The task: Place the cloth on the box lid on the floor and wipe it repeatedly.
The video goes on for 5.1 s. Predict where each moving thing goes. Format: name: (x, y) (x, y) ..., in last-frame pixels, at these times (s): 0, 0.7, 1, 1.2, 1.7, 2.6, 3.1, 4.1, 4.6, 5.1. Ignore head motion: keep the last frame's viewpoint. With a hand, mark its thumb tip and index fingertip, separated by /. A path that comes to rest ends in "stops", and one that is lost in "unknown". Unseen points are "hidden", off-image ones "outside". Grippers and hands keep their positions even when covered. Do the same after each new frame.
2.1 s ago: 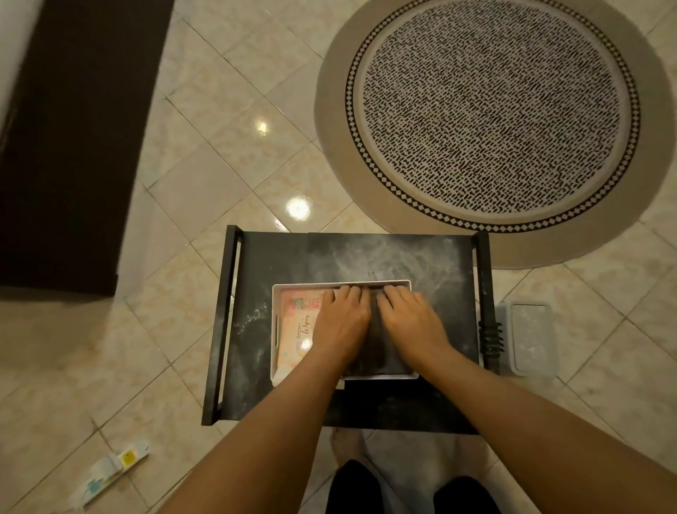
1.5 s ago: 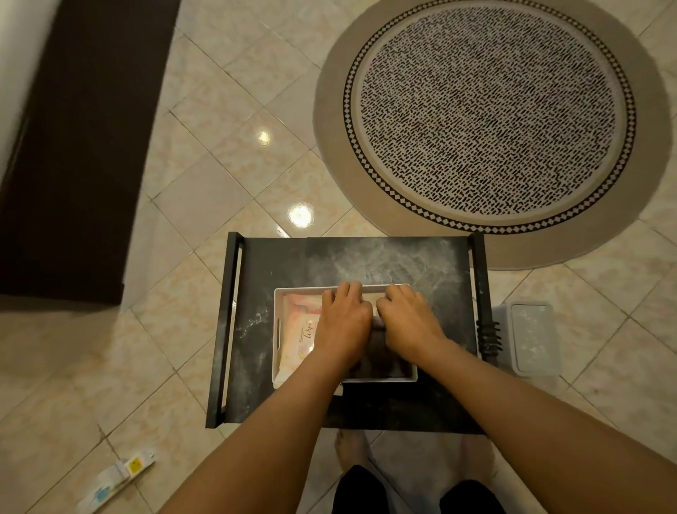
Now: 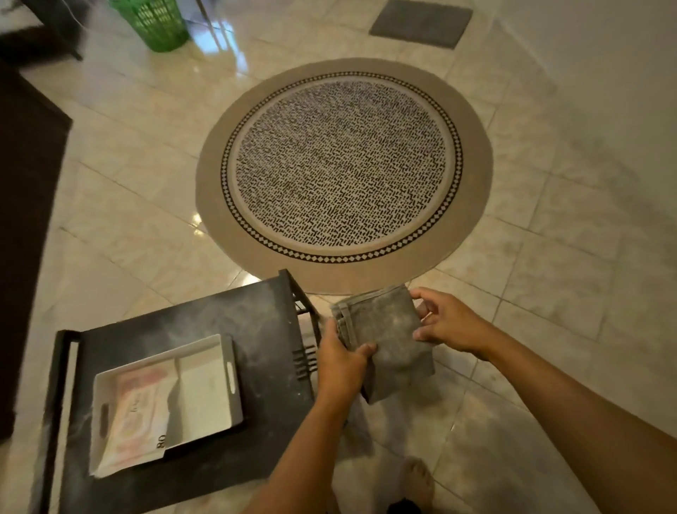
folded gray cloth: (385, 341) (394, 357) (389, 367) (392, 382) (394, 383) (392, 380) (391, 375) (392, 372) (392, 383) (394, 380)
small light gray lidded box: (399, 347) (399, 347) (395, 351) (400, 370) stops
left hand: (376, 339)/(354, 310) (382, 355)/(369, 338) (377, 365)/(363, 350) (381, 378)/(367, 363) (415, 379)/(407, 349) (415, 377)/(408, 351) (416, 370)/(410, 344) (407, 370)/(399, 345) (410, 383)/(405, 356) (417, 378)/(410, 351)
right hand: (418, 336)/(398, 301) (417, 335)/(412, 314) (413, 363)/(409, 331) (420, 385)/(415, 349) (418, 373)/(413, 340) stops

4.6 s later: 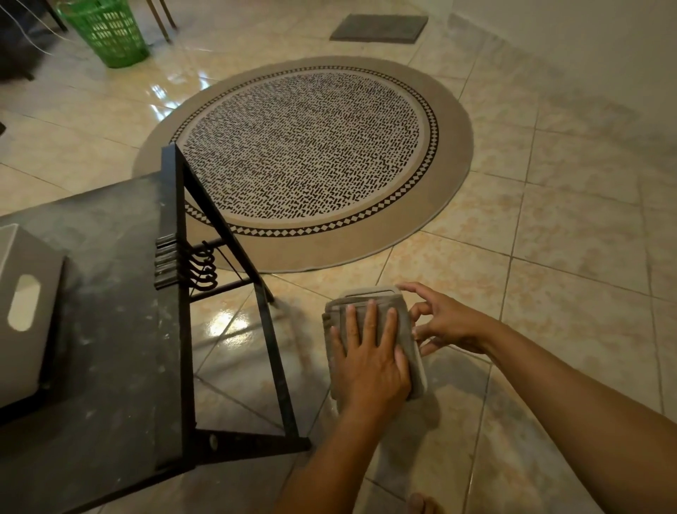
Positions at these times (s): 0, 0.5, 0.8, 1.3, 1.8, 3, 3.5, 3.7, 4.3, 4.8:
folded gray cloth: (371, 349) (374, 343) (370, 360) (371, 357) (358, 330) (354, 357) (367, 376) (353, 355) (365, 371) (367, 356)
left hand: (401, 343)/(389, 303) (411, 332)/(396, 295) (399, 345)/(381, 311) (407, 343)/(389, 305) (389, 316)/(370, 279) (380, 358)/(369, 316) (407, 370)/(387, 329) (384, 350)/(360, 314) (410, 353)/(387, 318) (403, 362)/(385, 316)

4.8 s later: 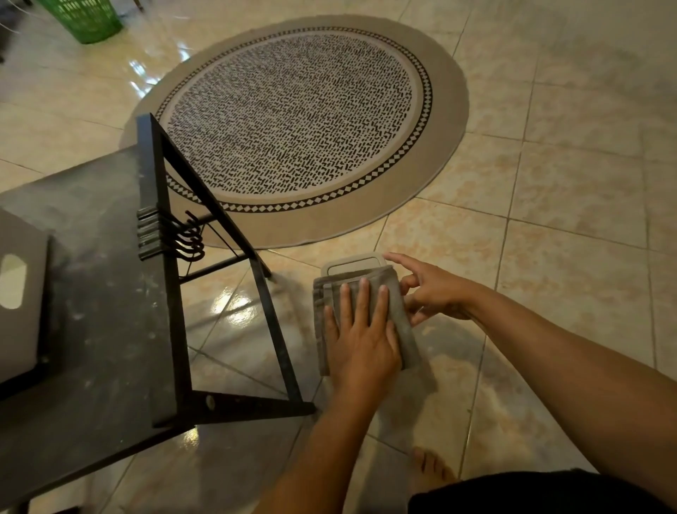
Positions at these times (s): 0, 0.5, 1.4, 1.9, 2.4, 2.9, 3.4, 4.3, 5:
folded gray cloth: (362, 320) (354, 312) (351, 304) (340, 313) (332, 309) (333, 310) (343, 300) (357, 304) (319, 308)
small light gray lidded box: (366, 307) (368, 306) (381, 280) (374, 306) (369, 307) (363, 300) (359, 295) (347, 299) (353, 295)
left hand: (397, 323)/(379, 281) (394, 335)/(358, 281) (375, 312)/(379, 277) (383, 307)/(372, 272) (370, 302)/(356, 266) (371, 301)/(350, 265) (382, 293)/(371, 258) (399, 298)/(390, 262) (347, 301)/(332, 267)
right hand: (403, 308)/(382, 255) (400, 307)/(384, 255) (412, 248)/(398, 223) (422, 308)/(399, 263) (411, 297)/(391, 259) (407, 303)/(397, 261) (402, 299)/(390, 259) (400, 298)/(386, 259) (397, 293)/(388, 253)

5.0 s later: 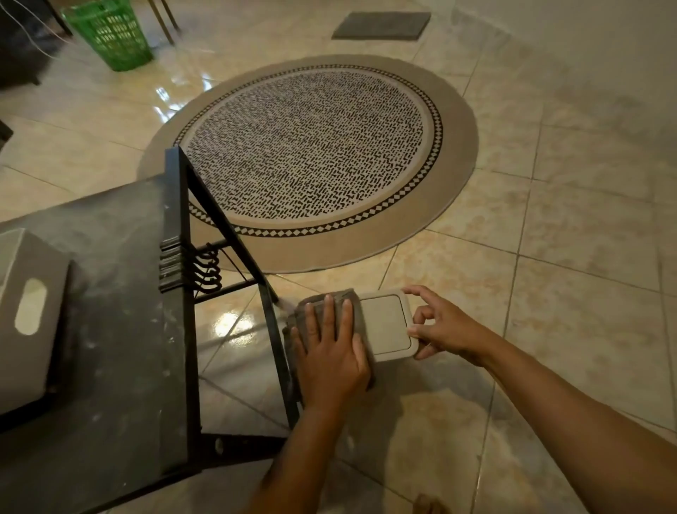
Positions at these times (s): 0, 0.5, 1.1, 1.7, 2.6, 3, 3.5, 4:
folded gray cloth: (328, 341) (348, 342) (370, 334) (330, 344) (354, 331) (332, 331) (350, 338) (364, 324)
small light gray lidded box: (363, 329) (360, 327) (353, 329) (359, 326) (353, 326) (357, 323) (355, 319) (352, 320)
left hand: (357, 335)/(342, 299) (393, 347)/(382, 305) (407, 319)/(390, 285) (365, 341)/(355, 304) (397, 328)/(394, 291) (366, 312)/(349, 279) (391, 334)/(383, 296) (401, 314)/(391, 279)

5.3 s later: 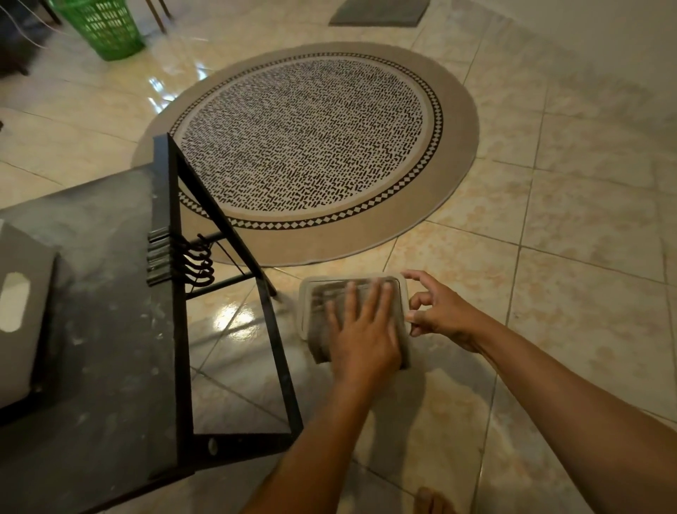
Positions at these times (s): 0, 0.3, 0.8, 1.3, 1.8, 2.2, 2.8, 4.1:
folded gray cloth: (357, 324) (334, 327) (349, 314) (346, 322) (352, 325) (346, 320) (353, 324) (360, 323)
small light gray lidded box: (354, 309) (354, 307) (372, 293) (372, 303) (374, 313) (375, 313) (374, 316) (372, 319)
left hand: (394, 317)/(384, 279) (367, 315)/(348, 280) (379, 311)/(366, 276) (381, 306)/(374, 272) (375, 294)/(369, 260) (370, 303)/(353, 272) (385, 313)/(372, 276) (390, 314)/(375, 277)
right hand: (407, 316)/(396, 276) (407, 315)/(398, 275) (424, 288)/(425, 266) (411, 312)/(409, 304) (404, 311)/(396, 267) (404, 313)/(383, 259) (404, 317)/(387, 263) (403, 318)/(381, 266)

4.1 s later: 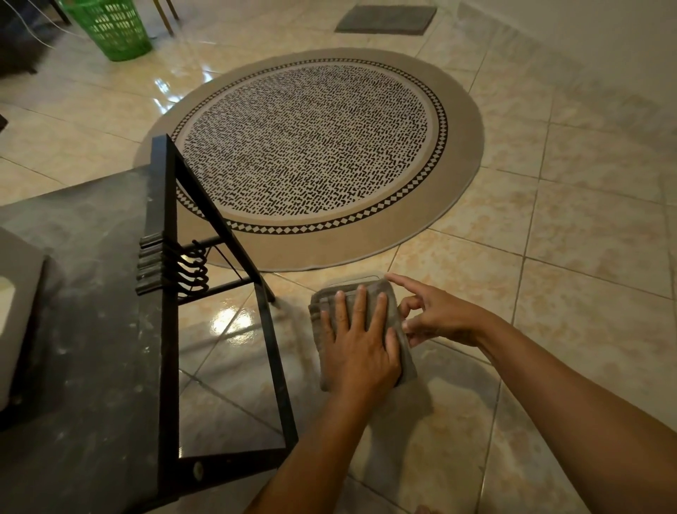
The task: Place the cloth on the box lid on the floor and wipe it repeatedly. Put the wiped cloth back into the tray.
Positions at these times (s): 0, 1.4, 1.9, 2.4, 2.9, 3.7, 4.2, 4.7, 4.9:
folded gray cloth: (360, 334) (364, 356) (356, 322) (355, 339) (375, 315) (389, 320) (344, 292) outside outside
small light gray lidded box: (372, 330) (370, 324) (370, 326) (371, 326) (381, 319) (397, 322) stops
left hand: (391, 325)/(377, 286) (403, 345)/(381, 304) (385, 306)/(370, 271) (385, 329)/(366, 291) (381, 303)/(326, 279) (377, 313)/(370, 325) (346, 285)/(348, 278) outside unknown
right hand: (404, 329)/(383, 275) (411, 329)/(390, 275) (406, 328)/(391, 274) (403, 330)/(388, 276) (415, 319)/(401, 267) (434, 316)/(411, 267) (424, 287)/(427, 250) (161, 213)/(92, 32) outside

